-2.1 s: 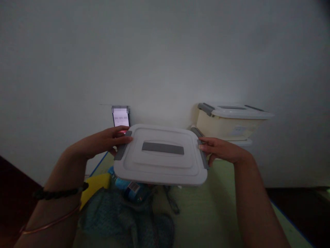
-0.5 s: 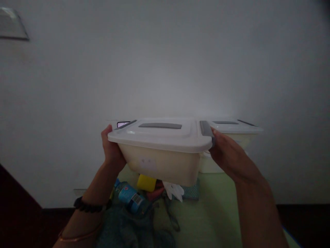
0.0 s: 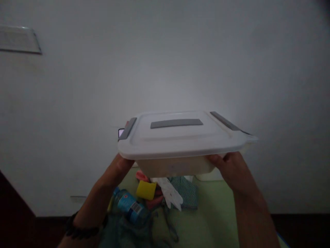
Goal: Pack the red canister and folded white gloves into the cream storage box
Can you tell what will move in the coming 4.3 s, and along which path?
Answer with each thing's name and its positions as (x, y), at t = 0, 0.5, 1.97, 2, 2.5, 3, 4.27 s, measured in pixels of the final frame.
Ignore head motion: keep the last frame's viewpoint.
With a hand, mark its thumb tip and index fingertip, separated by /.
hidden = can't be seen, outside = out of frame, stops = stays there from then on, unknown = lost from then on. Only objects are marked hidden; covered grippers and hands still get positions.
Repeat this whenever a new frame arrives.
cream storage box with white lid: (178, 143) (239, 111) (233, 118) (233, 118) (259, 119) (241, 200) (258, 218)
cream storage box with white lid: (209, 176) (209, 176) (209, 176) (209, 176) (209, 176) hidden (210, 164)
left hand: (130, 158)/(139, 125) (224, 118)/(187, 78) (221, 127)/(203, 112) (221, 127)/(203, 112) (229, 136)/(208, 108) (198, 203)/(179, 167) (209, 153)/(187, 144)
right hand: (205, 150)/(201, 133) (279, 111)/(253, 111) (256, 121)/(246, 123) (256, 121)/(246, 123) (291, 131)/(273, 126) (315, 182)/(271, 182) unknown

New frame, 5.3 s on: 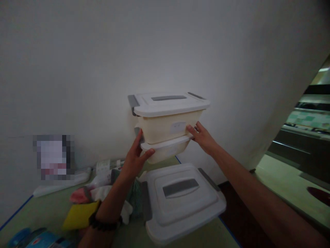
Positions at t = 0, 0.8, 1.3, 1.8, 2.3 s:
cream storage box with white lid: (181, 201) (181, 201) (186, 234) (182, 191) (174, 175)
cream storage box with white lid: (169, 118) (203, 142) (196, 136) (191, 123) (179, 119)
cream storage box with white lid: (167, 149) (189, 195) (188, 185) (185, 157) (176, 149)
left hand: (154, 148)/(141, 129) (163, 179)/(147, 148) (174, 211)/(147, 168) (174, 173)/(158, 148) (165, 166)/(154, 145)
right hand: (187, 125)/(185, 121) (232, 153)/(217, 148) (235, 172)/(213, 162) (212, 155)/(204, 153) (191, 146)/(193, 143)

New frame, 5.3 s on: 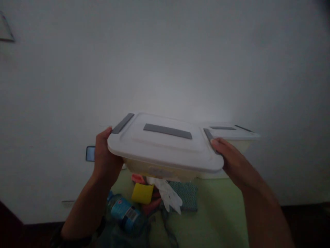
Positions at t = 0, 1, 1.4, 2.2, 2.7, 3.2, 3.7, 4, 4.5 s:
cream storage box with white lid: (165, 147) (170, 151) (167, 150) (165, 150) (165, 161) (165, 160) (167, 161) (166, 160) (167, 157)
left hand: (121, 127)/(125, 126) (126, 134)/(138, 132) (124, 132)/(136, 132) (123, 131)/(131, 133) (139, 146)/(142, 146) (141, 148)/(136, 146) (144, 149)/(136, 148) (143, 146)/(137, 146) (142, 143)/(139, 143)
right hand: (210, 141)/(209, 151) (199, 145)/(209, 154) (195, 143)/(204, 153) (193, 144)/(202, 154) (194, 146)/(202, 155) stops

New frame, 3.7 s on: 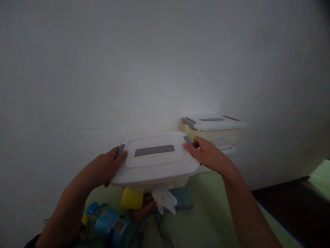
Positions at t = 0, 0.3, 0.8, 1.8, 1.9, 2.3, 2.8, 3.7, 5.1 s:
cream storage box with white lid: (156, 161) (154, 160) (155, 157) (153, 156) (155, 155) (154, 170) (156, 171) (154, 167) (154, 168)
left hand: (128, 151)/(122, 151) (127, 149)/(122, 148) (125, 145)/(124, 145) (111, 138)/(116, 150) unknown
right hand: (185, 144)/(193, 150) (185, 144)/(193, 151) (187, 142)/(194, 150) (187, 141)/(193, 151) (186, 145)/(193, 154) (178, 157)/(182, 155) (162, 161)/(167, 149) (156, 162)/(163, 145) (155, 162)/(164, 146)

